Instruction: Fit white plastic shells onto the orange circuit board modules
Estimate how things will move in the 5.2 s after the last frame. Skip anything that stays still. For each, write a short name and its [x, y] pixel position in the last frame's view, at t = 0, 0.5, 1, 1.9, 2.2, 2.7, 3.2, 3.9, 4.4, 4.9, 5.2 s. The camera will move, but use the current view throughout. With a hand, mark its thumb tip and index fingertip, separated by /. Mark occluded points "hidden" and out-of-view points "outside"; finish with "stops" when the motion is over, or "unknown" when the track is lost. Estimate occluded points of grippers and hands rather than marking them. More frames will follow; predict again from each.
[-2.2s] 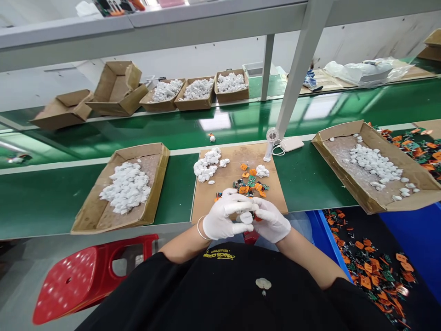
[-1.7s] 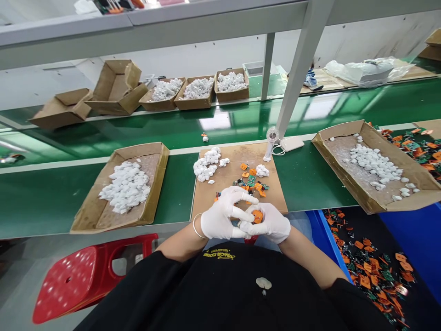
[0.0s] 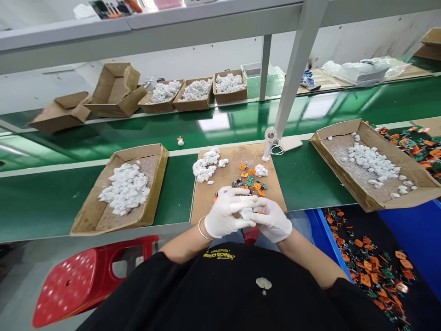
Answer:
orange circuit board module with white shell: [251, 213] [254, 220] [256, 224] [251, 214] [251, 213] [251, 217] [247, 219] [249, 218] [251, 220] [250, 219] [251, 216]
left hand: [258, 226]/[259, 201] [255, 228]/[259, 199] [252, 226]/[262, 201] [259, 229]/[257, 207] [256, 226]/[257, 206] [257, 224]/[255, 210] [259, 233]/[259, 215] [260, 234]/[259, 209] [254, 227]/[258, 210] [258, 227]/[256, 207] [253, 217]/[258, 206]
right hand: [250, 216]/[249, 211] [257, 214]/[254, 214] [256, 218]/[260, 211] [252, 215]/[250, 208] [253, 215]/[247, 210] [250, 216]/[247, 215] [243, 221]/[245, 218] [246, 221]/[244, 218] [246, 233]/[247, 214] [248, 219]/[246, 210] [245, 221]/[246, 210]

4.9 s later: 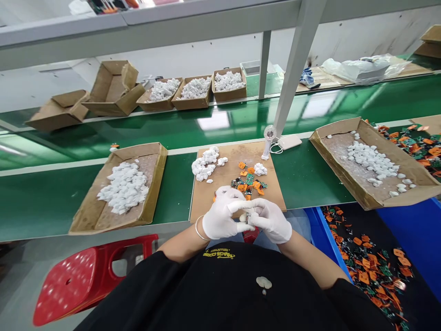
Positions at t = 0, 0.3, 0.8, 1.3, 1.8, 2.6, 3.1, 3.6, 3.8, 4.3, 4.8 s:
orange circuit board module with white shell: [249, 217] [249, 214] [251, 208] [257, 214] [258, 212] [257, 206] [252, 208] [254, 208] [254, 208] [253, 209] [252, 212]
left hand: [257, 225]/[255, 206] [252, 216]/[257, 204] [252, 212]/[251, 200] [255, 213]/[256, 208] [259, 223]/[257, 206] [260, 223]/[252, 213] [255, 214]/[250, 207] [253, 213]/[255, 213] [253, 214]/[255, 214] [255, 215]/[255, 211] [253, 218]/[259, 203]
right hand: [247, 218]/[245, 208] [244, 220]/[245, 208] [251, 211]/[247, 200] [245, 217]/[246, 210] [246, 215]/[250, 210] [256, 203]/[253, 206] [249, 214]/[244, 212] [244, 218]/[243, 213] [243, 219]/[243, 214] [245, 218]/[244, 215] [255, 206]/[247, 208]

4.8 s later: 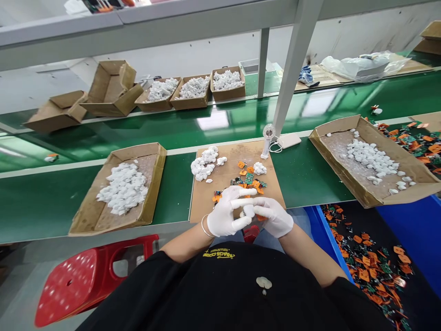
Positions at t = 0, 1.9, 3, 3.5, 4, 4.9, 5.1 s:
orange circuit board module with white shell: [252, 211] [174, 143] stops
left hand: [253, 218]/[259, 202] [222, 175]/[218, 169] unknown
right hand: [254, 205]/[246, 208] [244, 183]/[243, 179] [249, 194]/[252, 194] [270, 204]/[271, 202] [262, 188]/[261, 186] [237, 165]/[238, 158] [236, 164]/[238, 161]

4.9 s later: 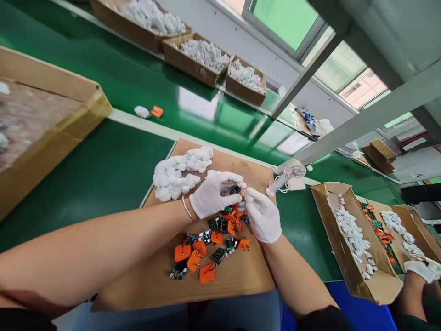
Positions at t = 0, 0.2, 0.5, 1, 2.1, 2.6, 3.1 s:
orange circuit board module: [236, 190] [237, 193] [237, 192] [238, 203] [236, 207] stops
white plastic shell: hidden hidden [250, 201] [249, 205] [247, 209] [247, 215] [244, 214]
left hand: [242, 198]/[243, 182] [240, 199]/[242, 188] [233, 196]/[243, 184] [239, 205]/[248, 195] [241, 212]/[249, 202] [244, 219]/[251, 209] [245, 221]/[249, 210]
right hand: [247, 206]/[248, 192] [247, 206]/[250, 200] [255, 197]/[262, 190] [253, 206]/[254, 200] [247, 213]/[250, 213] [244, 214]/[252, 208] [242, 215]/[251, 207]

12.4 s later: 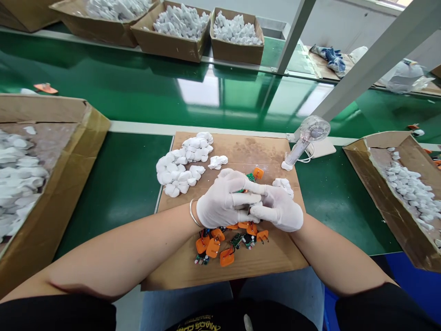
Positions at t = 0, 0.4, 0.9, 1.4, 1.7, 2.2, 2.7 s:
white plastic shell: [256, 207] [257, 208] [254, 200] [251, 211] [251, 211] [253, 210] [248, 202]
left hand: [264, 214]/[259, 202] [264, 213]/[258, 203] [261, 209]/[261, 195] [259, 217]/[258, 209] [260, 221]/[253, 215] [260, 214]/[261, 206] [263, 212]/[263, 192]
right hand: [247, 211]/[228, 189] [244, 221]/[230, 194] [248, 213]/[248, 203] [241, 222]/[253, 214] [242, 227]/[242, 212] [246, 211]/[251, 212] [250, 200]/[252, 206]

